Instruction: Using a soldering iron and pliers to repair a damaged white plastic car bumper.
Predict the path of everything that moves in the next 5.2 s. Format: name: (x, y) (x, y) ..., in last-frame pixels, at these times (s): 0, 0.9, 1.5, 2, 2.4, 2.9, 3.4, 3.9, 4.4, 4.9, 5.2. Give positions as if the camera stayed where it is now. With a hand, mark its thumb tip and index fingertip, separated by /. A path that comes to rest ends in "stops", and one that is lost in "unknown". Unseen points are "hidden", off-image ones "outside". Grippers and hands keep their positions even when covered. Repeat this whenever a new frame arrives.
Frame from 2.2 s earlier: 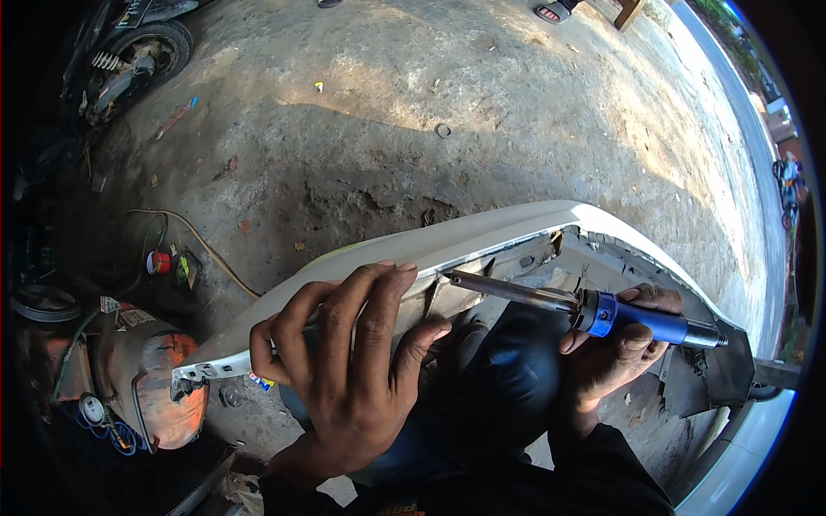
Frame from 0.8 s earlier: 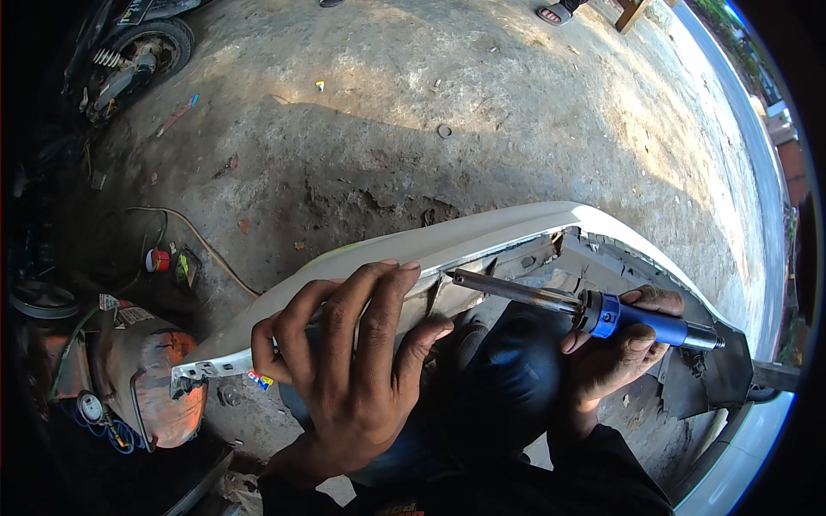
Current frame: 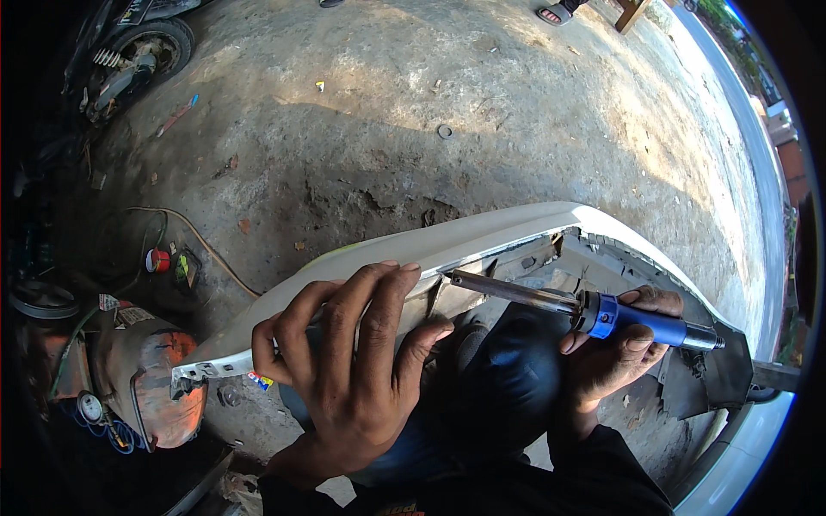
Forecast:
right hand: (644, 342)/(638, 295) (637, 338)/(643, 299) (637, 340)/(642, 297) (635, 340)/(642, 297) (636, 340)/(641, 298) (637, 339)/(639, 299) (644, 342)/(650, 309) (634, 340)/(639, 305) stops

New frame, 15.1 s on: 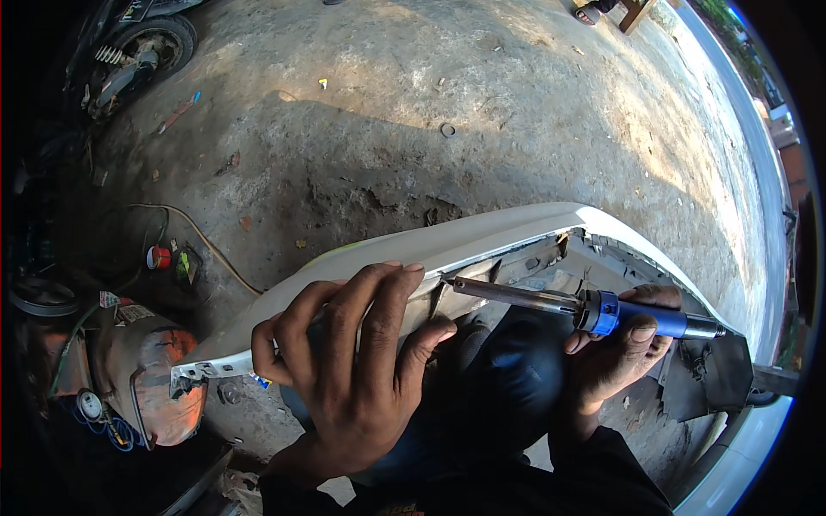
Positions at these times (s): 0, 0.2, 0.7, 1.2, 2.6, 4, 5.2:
right hand: (649, 329)/(638, 298) (648, 336)/(639, 299) (647, 335)/(637, 298) (647, 337)/(636, 299) (654, 342)/(639, 303) (647, 341)/(636, 301) (637, 348)/(636, 311)

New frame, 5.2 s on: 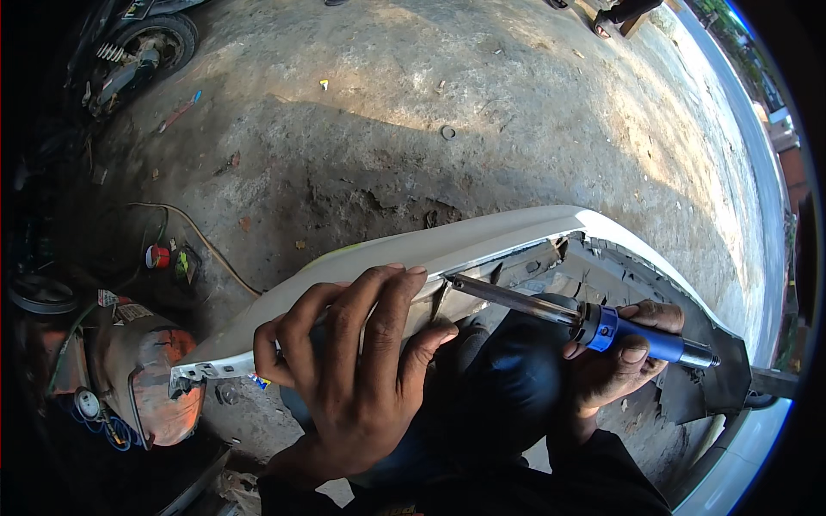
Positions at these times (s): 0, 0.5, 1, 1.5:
blue-handled soldering iron: (590, 325) (591, 325) (591, 326) (607, 324)

